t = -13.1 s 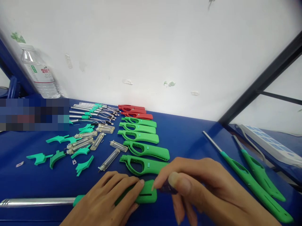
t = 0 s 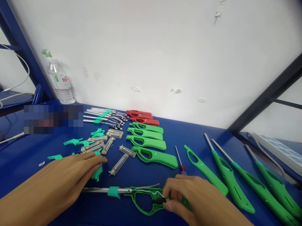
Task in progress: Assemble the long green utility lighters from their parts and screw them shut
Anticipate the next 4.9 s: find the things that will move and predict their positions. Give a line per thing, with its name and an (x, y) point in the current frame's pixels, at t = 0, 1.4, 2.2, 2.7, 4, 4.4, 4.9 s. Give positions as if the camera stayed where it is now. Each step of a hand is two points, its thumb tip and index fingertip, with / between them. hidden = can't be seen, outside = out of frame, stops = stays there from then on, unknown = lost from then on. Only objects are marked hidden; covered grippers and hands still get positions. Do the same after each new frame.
metal nozzle tube with teal collar and wires: (113, 191) (94, 191) (93, 191) (94, 190) stops
teal plastic trigger: (98, 172) hidden (150, 198) (150, 195) stops
right hand: (168, 203)/(163, 205) (167, 204)/(163, 207) (166, 205)/(163, 208) (165, 201)/(162, 203) (165, 197)/(161, 203) (163, 200)/(163, 204) (162, 198)/(162, 206)

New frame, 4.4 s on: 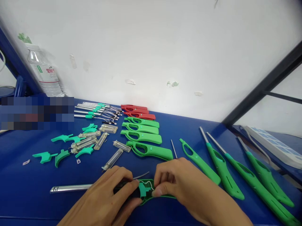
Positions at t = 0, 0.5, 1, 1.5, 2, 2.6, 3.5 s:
metal nozzle tube with teal collar and wires: (87, 187) (87, 187) (87, 188) (86, 188) (90, 187) (103, 186) (104, 186)
left hand: (135, 191)/(140, 190) (136, 191)/(141, 188) (134, 188)/(142, 187) (133, 188)/(140, 188) (110, 188)/(128, 180) (78, 161)/(94, 155) unknown

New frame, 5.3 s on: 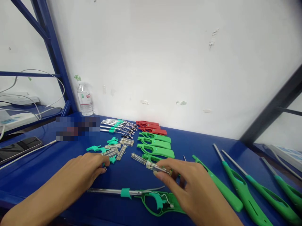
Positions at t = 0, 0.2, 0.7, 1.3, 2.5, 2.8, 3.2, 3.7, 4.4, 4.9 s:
metal nozzle tube with teal collar and wires: (125, 193) (125, 193) (125, 193) (125, 193) (125, 193) (125, 193) (125, 193) (125, 193) (123, 188) (122, 186)
clear plastic fuel tank: (158, 168) (160, 168) (156, 168) (149, 171) (143, 170) (141, 171) (137, 173) (160, 165) (171, 178) (169, 183)
small metal valve lever: (103, 165) (107, 164) (116, 163) (133, 159) (135, 169) (133, 170) (129, 173) (154, 162) (165, 177) (163, 183)
left hand: (104, 167)/(106, 169) (106, 165)/(104, 172) (125, 158)/(121, 167) (138, 154)/(135, 161) (136, 164)/(137, 172) (136, 167)/(135, 171) (131, 171)/(123, 178) (140, 175)/(143, 173) (133, 190)/(140, 195) (134, 186)/(137, 199)
right hand: (157, 171)/(153, 176) (158, 172)/(154, 176) (153, 172)/(147, 170) (149, 173)/(140, 167) (153, 174)/(137, 164) (157, 175)/(137, 163) (152, 177)/(131, 160) (165, 172)/(156, 174) (165, 184)/(163, 181) (164, 185)/(165, 193)

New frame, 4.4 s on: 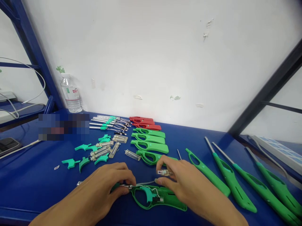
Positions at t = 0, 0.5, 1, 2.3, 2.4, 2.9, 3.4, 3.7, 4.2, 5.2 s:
metal nozzle tube with teal collar and wires: (116, 186) (115, 184) (115, 184) (102, 182) (102, 182) (102, 181) (103, 181) (103, 181) (103, 181) (97, 181)
clear plastic fuel tank: (165, 173) (163, 178) (164, 182) (167, 180) (167, 180) (166, 185) (166, 184) (167, 184) (166, 184) (171, 186)
small metal valve lever: (159, 172) (157, 178) (156, 182) (155, 179) (155, 179) (155, 180) (155, 181) (154, 181) (154, 181) (160, 184)
left hand: (127, 187)/(133, 192) (128, 183)/(131, 196) (128, 185)/(129, 198) (147, 175)/(154, 183) (147, 176)/(154, 184) (145, 176)/(153, 183) (147, 177)/(155, 187) (147, 178)/(155, 187) (146, 177)/(154, 188) (142, 177)/(150, 175)
right hand: (159, 178)/(157, 175) (158, 180)/(159, 187) (164, 179)/(159, 188) (159, 182)/(161, 192) (158, 182)/(162, 192) (157, 190)/(166, 200) (159, 188)/(165, 201) (157, 187)/(166, 200) (156, 188)/(165, 202) (165, 192)/(161, 192)

